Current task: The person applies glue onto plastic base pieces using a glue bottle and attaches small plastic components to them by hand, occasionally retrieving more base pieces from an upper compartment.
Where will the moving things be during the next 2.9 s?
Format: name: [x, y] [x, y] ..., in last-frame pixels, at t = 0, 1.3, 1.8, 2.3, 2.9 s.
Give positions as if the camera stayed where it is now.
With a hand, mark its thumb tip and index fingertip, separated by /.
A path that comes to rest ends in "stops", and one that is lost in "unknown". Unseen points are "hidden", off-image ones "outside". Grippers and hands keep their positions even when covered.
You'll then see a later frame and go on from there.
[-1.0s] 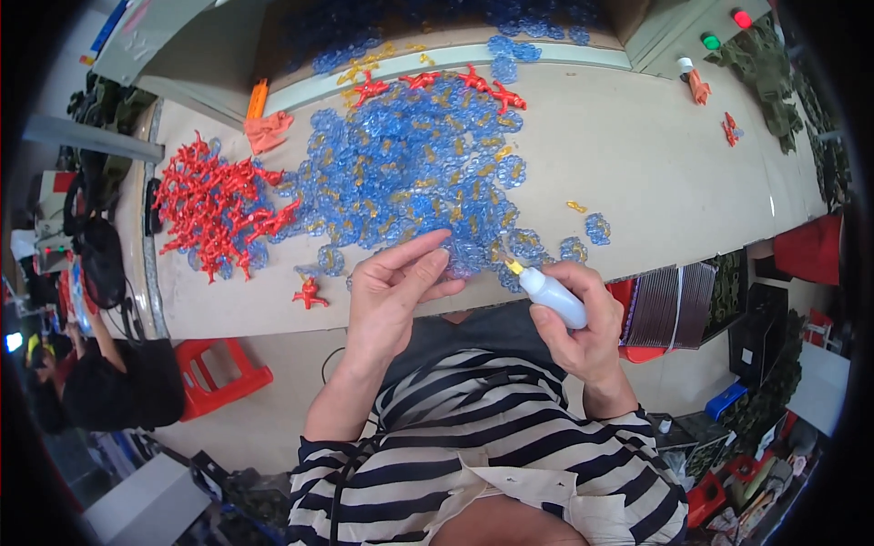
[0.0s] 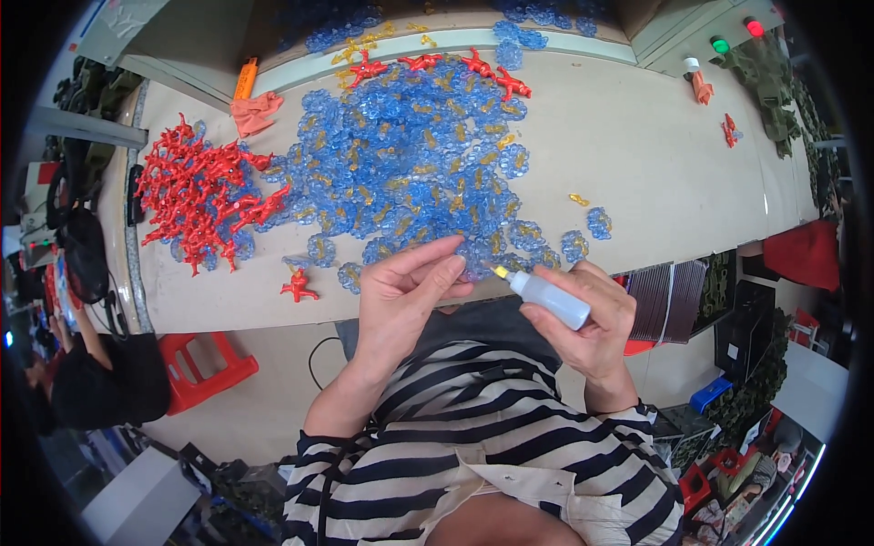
white glue bottle with yellow nozzle: [549, 298] [544, 194] stops
translucent blue plastic base: [474, 259] [503, 289] [499, 288] [500, 293] [502, 299]
small yellow plastic component: [579, 199] [521, 284] hidden hidden hidden
left hand: [454, 264]/[454, 239] [481, 289]/[489, 269] [485, 292]/[488, 264] [492, 298]/[499, 272] [490, 302]/[497, 277]
right hand: [529, 307]/[543, 269] [535, 300]/[535, 281] [520, 305]/[520, 283] [513, 315]/[517, 296] [516, 317]/[520, 296]

